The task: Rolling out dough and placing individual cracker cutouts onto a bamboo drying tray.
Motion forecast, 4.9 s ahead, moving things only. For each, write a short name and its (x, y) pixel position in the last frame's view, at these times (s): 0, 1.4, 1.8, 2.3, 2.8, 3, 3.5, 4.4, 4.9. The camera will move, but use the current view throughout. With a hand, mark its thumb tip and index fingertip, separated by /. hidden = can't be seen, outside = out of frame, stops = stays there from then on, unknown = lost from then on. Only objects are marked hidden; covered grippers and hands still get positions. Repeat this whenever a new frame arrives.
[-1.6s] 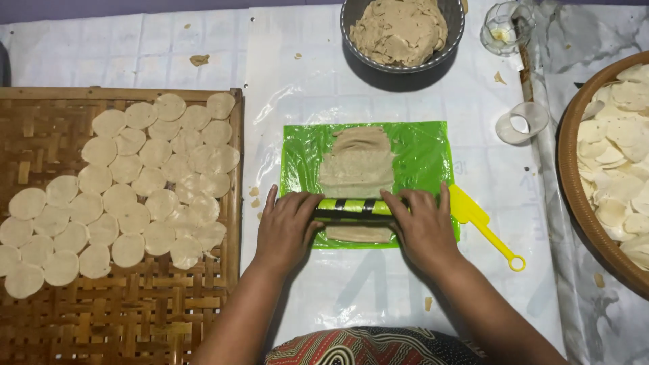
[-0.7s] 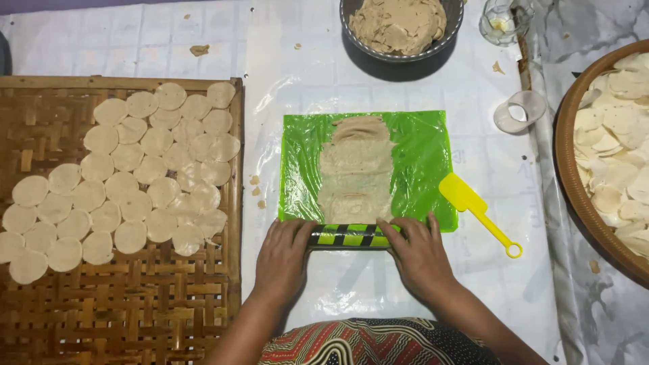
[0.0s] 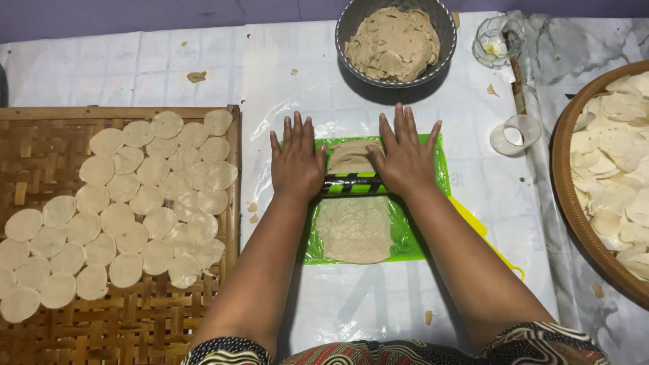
green and black striped rolling pin: (354, 185) (351, 166) (346, 144) (358, 175) (352, 127) (353, 133) (351, 158) (344, 175) (352, 134)
left hand: (324, 143)/(309, 121) (321, 158)/(308, 137) (324, 132)/(313, 115) (330, 194)/(325, 162) (323, 92)/(313, 69) (326, 100)/(311, 80) (320, 176)/(321, 142) (317, 188)/(307, 157) (329, 98)/(310, 80)
right hand: (368, 142)/(381, 118) (363, 166)/(386, 141) (370, 137)/(381, 124) (384, 188)/(387, 160) (371, 94)/(390, 95) (381, 101)/(393, 110) (382, 176)/(385, 147) (362, 195)/(382, 160) (369, 100)/(387, 89)

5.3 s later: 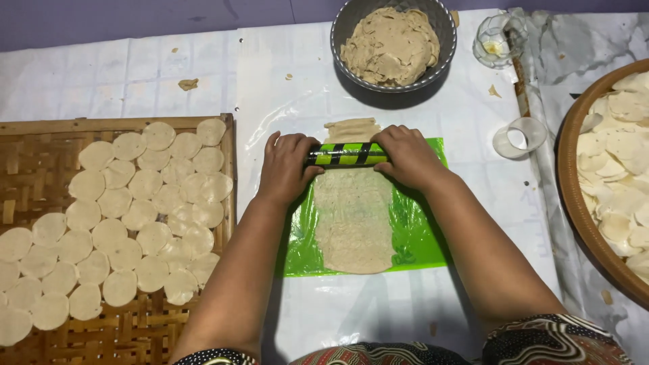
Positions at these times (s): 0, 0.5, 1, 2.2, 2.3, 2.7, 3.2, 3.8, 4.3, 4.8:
green and black striped rolling pin: (348, 155) (356, 213) (359, 239) (359, 192) (360, 194) (354, 171) (352, 191) (346, 230) (346, 233) (351, 211)
yellow plastic spatula: (482, 242) (482, 242) (482, 242) (482, 242) (482, 242) (482, 242) (472, 229) (403, 147) (385, 134) (458, 217)
left hand: (325, 174)/(317, 145) (336, 210)/(322, 194) (334, 224)/(324, 197) (336, 162)/(318, 136) (330, 166)/(312, 134) (341, 175)/(319, 144) (330, 210)/(325, 182) (333, 248)/(324, 215) (331, 252)/(322, 217) (340, 231)/(334, 178)
right hand: (377, 172)/(376, 143) (380, 203)/(382, 179) (376, 225)/(382, 196) (372, 160)/(386, 132) (384, 165)/(393, 141) (370, 174)/(387, 145) (452, 230)/(476, 218) (372, 141)/(370, 139) (358, 140)/(358, 137) (432, 203)/(433, 192)

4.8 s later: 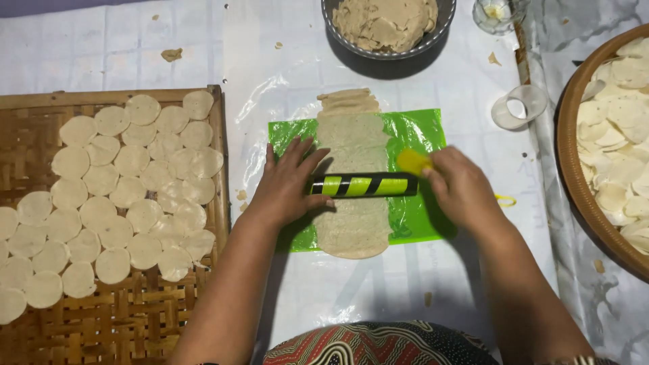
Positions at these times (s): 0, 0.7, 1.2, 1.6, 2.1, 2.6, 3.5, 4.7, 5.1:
green and black striped rolling pin: (345, 185) (338, 183) (332, 185) (332, 185) (332, 185) (332, 185) (314, 152) (367, 205) (362, 183)
yellow plastic spatula: (451, 178) (390, 238) (484, 241) (515, 234) stops
trimmed dough strip: hidden (346, 250) (367, 247) (358, 252) (315, 235) (366, 219) (385, 199) hidden hidden
trimmed dough strip: (348, 101) (348, 101) (348, 101) (341, 105) (330, 106) (371, 215) (389, 197) hidden hidden
left hand: (335, 204)/(328, 152) (323, 216)/(321, 196) (375, 257)/(369, 243) (360, 252)/(356, 251) (306, 235)/(312, 225) (348, 209)/(359, 205) (321, 168)/(299, 145) (372, 206)/(368, 176) (360, 155)/(343, 127)
right hand: (426, 175)/(427, 164) (352, 243)/(358, 248) (460, 229)/(463, 213) (370, 130)/(367, 118) (339, 105)/(338, 100) (372, 225)/(381, 206) (394, 198)/(395, 186) (397, 190)/(410, 173) (383, 145)/(402, 121)

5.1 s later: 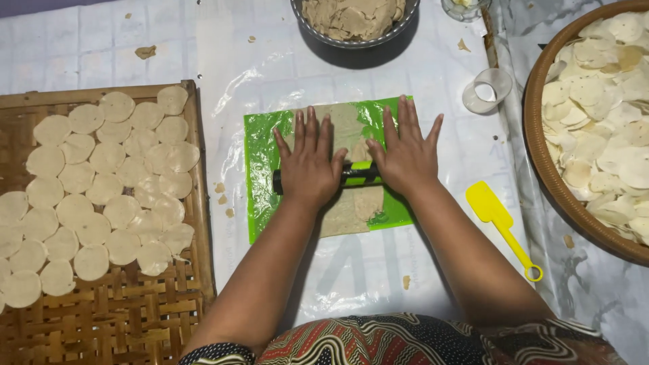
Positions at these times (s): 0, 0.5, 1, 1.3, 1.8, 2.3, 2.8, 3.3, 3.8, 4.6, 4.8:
green and black striped rolling pin: (348, 174) (347, 201) (346, 159) (340, 161) (340, 115) (346, 165) (343, 109) (345, 109) (350, 121) (357, 206) (365, 229)
left hand: (344, 146)/(327, 118) (328, 227)/(327, 197) (330, 134)/(317, 111) (319, 173)/(310, 144) (331, 141)/(314, 105) (329, 182)/(323, 148) (319, 73)/(308, 51) (317, 134)/(317, 103) (317, 143)/(317, 110) (337, 193)/(318, 164) (336, 241)/(323, 207)
right hand: (368, 135)/(387, 109) (391, 205)/(393, 175) (368, 121)/(381, 94) (369, 167)/(388, 137) (381, 58)/(381, 73) (372, 176)/(383, 145) (363, 70)/(384, 63) (361, 126)/(382, 90) (385, 135)/(384, 99) (378, 185)/(389, 157) (390, 233)/(395, 195)

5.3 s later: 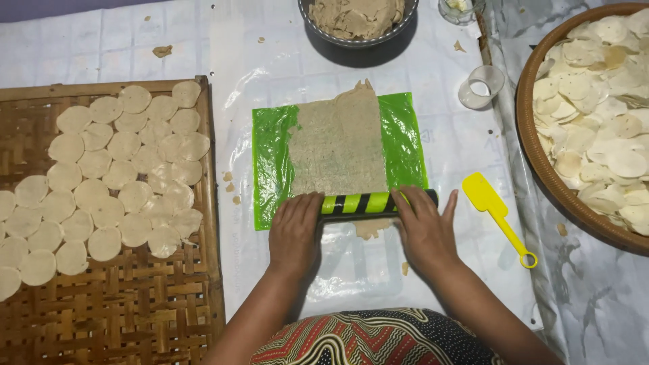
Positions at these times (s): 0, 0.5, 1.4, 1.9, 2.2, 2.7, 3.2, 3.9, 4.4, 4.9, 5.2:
green and black striped rolling pin: (362, 205) (350, 157) (353, 158) (342, 109) (342, 100) (332, 92) (348, 177) (369, 241) (365, 235) (340, 183) (335, 161)
left hand: (321, 217)/(324, 192) (318, 126)/(296, 98) (323, 172)/(315, 148) (304, 71)/(291, 55) (299, 51)/(282, 39) (287, 62)/(276, 36) (320, 144)/(300, 115) (351, 259)/(340, 225) (341, 253)/(335, 219) (315, 247)/(299, 216) (311, 249)/(294, 220)
right hand: (396, 219)/(390, 192) (360, 112)/(373, 85) (362, 190)/(373, 158) (350, 77)/(368, 67) (355, 57)/(366, 52) (357, 109)/(354, 76) (365, 149)/(379, 132) (390, 260)/(409, 224) (396, 247)/(397, 213) (383, 195)/(380, 171) (375, 174)/(375, 141)

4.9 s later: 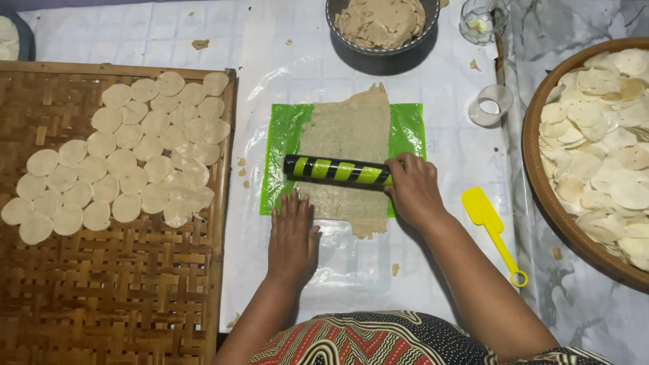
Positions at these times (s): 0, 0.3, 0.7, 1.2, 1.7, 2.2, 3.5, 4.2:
green and black striped rolling pin: (348, 171) (345, 151) (360, 148) (360, 148) (360, 148) (358, 168) stops
yellow plastic spatula: (493, 232) (493, 232) (493, 232) (515, 228) (484, 158) (443, 77) (412, 44) (385, 44)
gray bowl of dough: (382, 19) (382, 19) (382, 19) (382, 19) (382, 19) (382, 19) outside outside
left hand: (318, 227)/(306, 197) (314, 230)/(302, 200) (311, 232)/(296, 203) (310, 234)/(296, 205) (310, 210)/(309, 182) (326, 145)/(330, 117) (361, 54)/(330, 39) (357, 51)/(324, 37)
right hand: (389, 188)/(388, 165) (382, 167)/(385, 136) (415, 163)/(419, 155) (501, 224)/(512, 222) (474, 152)/(480, 151) (424, 76)/(429, 75) (395, 35)/(396, 39) (378, 39)/(387, 50)

